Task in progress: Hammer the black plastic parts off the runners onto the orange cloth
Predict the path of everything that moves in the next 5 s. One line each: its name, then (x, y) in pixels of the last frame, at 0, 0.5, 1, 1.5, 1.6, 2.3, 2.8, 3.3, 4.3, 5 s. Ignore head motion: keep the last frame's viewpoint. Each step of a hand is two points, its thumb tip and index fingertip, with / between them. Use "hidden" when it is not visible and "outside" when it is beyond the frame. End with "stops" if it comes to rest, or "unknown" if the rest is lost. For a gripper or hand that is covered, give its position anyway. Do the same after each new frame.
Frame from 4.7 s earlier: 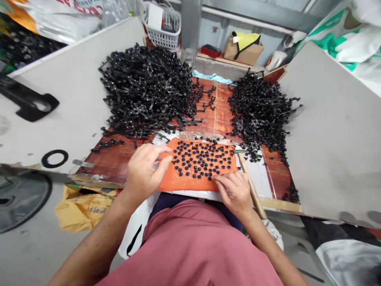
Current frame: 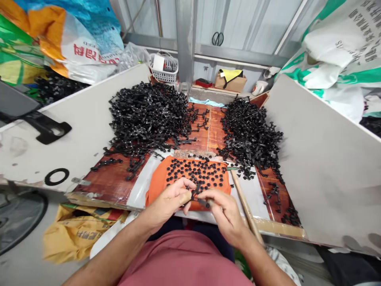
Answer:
wooden-handled hammer with green head: (244, 203) (244, 203) (244, 203) (241, 191) (244, 190) (202, 203) (187, 199) (187, 200) (190, 200) (199, 206)
black plastic runner piece: (198, 196) (179, 226) (159, 202) (164, 201) (163, 202) (163, 201) (163, 201) (162, 202) (162, 200) (155, 180)
left hand: (195, 191)/(195, 189) (175, 220)/(178, 225) (158, 197)/(152, 211) (163, 194)/(157, 206) (163, 194)/(157, 206) (165, 194)/(157, 206) (164, 193)/(156, 206) (164, 194)/(156, 206) (160, 196)/(160, 197) (156, 182)/(157, 184)
right hand: (210, 200)/(197, 197) (184, 241)/(172, 232) (213, 210)/(212, 201) (240, 196)/(244, 196) (243, 196)/(247, 196) (212, 217)/(203, 197) (201, 211)/(189, 193) (202, 214)/(189, 194) (199, 213)/(193, 193) (205, 218)/(201, 199)

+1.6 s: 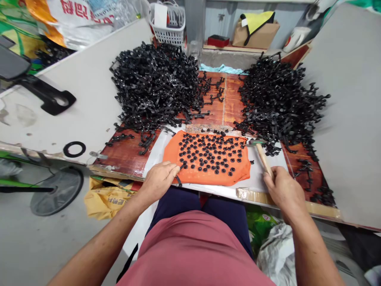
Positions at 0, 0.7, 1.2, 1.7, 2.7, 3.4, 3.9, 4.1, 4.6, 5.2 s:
wooden-handled hammer with green head: (267, 167) (220, 176) (203, 172) (204, 174) (206, 173) (218, 180) (215, 180) (215, 180) (211, 172) (206, 170)
black plastic runner piece: (179, 175) (178, 174) (178, 174) (177, 175) (177, 173) (169, 153) (171, 155) stops
left hand: (178, 168)/(172, 179) (180, 167)/(172, 179) (179, 167)/(171, 178) (179, 167)/(171, 178) (174, 169)/(175, 170) (169, 156)/(170, 157) (173, 157)/(172, 159) stops
right hand: (266, 173)/(270, 173) (232, 191)/(222, 171) (219, 185)/(206, 166) (220, 188)/(206, 168) (217, 187)/(210, 167) (224, 192)/(218, 173) (222, 192)/(217, 174) (222, 192)/(216, 175) (221, 184)/(213, 167) (217, 182)/(209, 164)

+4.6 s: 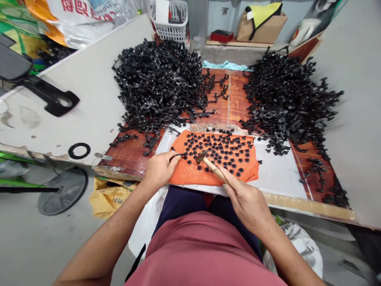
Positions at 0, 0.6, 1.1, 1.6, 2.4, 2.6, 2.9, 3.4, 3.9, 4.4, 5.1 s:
wooden-handled hammer with green head: (218, 173) (214, 171) (202, 160) (204, 160) (213, 164) (209, 163) (201, 164) (201, 165) (190, 168) (202, 171) (233, 177)
black plastic runner piece: (177, 155) (177, 156) (177, 156) (177, 157) (178, 156) (178, 155) (177, 156) (177, 157) (180, 173) (185, 181) (183, 155)
left hand: (178, 156)/(178, 158) (179, 157)/(177, 158) (179, 158)/(176, 160) (179, 158)/(177, 160) (179, 157)/(177, 159) (179, 157)/(177, 159) (179, 158)/(177, 160) (179, 158)/(177, 160) (180, 155)/(178, 152) (171, 184)/(175, 171) (179, 159)/(184, 152)
right hand: (229, 186)/(221, 168) (225, 183)/(216, 165) (213, 172)/(205, 154) (216, 174)/(207, 154) (224, 178)/(216, 160) (221, 176)/(213, 157) (215, 174)/(204, 157) (215, 176)/(203, 157) (190, 184)/(189, 179) (196, 189)/(199, 189) (226, 186)/(223, 178)

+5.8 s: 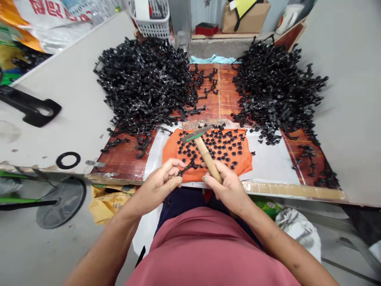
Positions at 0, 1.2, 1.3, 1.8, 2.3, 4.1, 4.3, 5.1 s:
wooden-handled hammer with green head: (209, 160) (223, 180) (222, 184) (218, 176) (201, 160) (258, 171) (259, 171) (270, 174)
black plastic runner piece: (188, 167) (180, 171) (180, 171) (182, 171) (182, 171) hidden hidden hidden
left hand: (182, 176)/(187, 165) (176, 159)/(176, 162) (176, 159)/(177, 162) (177, 161)/(178, 162) (177, 163)/(178, 161) unknown
right hand: (203, 179)/(201, 170) (227, 191)/(219, 184) (227, 194)/(218, 183) (226, 187)/(218, 171) (214, 175)/(203, 156) (267, 185)/(261, 166) (266, 181)/(257, 165) (277, 186)/(264, 176)

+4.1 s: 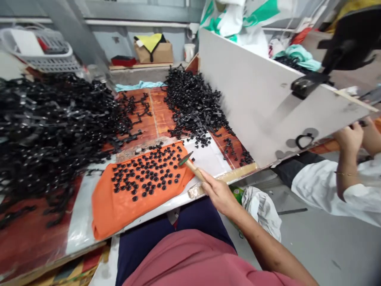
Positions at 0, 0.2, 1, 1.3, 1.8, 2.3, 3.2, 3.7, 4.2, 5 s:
wooden-handled hammer with green head: (198, 173) (199, 173) (204, 173) (205, 175) (206, 172) (208, 176) (152, 189) (162, 196) (179, 205) (180, 204)
black plastic runner piece: hidden hidden (213, 125) (193, 117) (191, 96) (196, 107) (144, 215) (128, 221) (131, 204) (133, 206)
right hand: (206, 183)/(199, 168) (204, 179)/(197, 168) (211, 181)/(201, 176) (208, 184)/(207, 186) (205, 181)/(206, 184) (208, 182)/(212, 188) (143, 208)/(148, 202) (152, 212)/(153, 203) (187, 214)/(178, 197) (186, 213)/(179, 197)

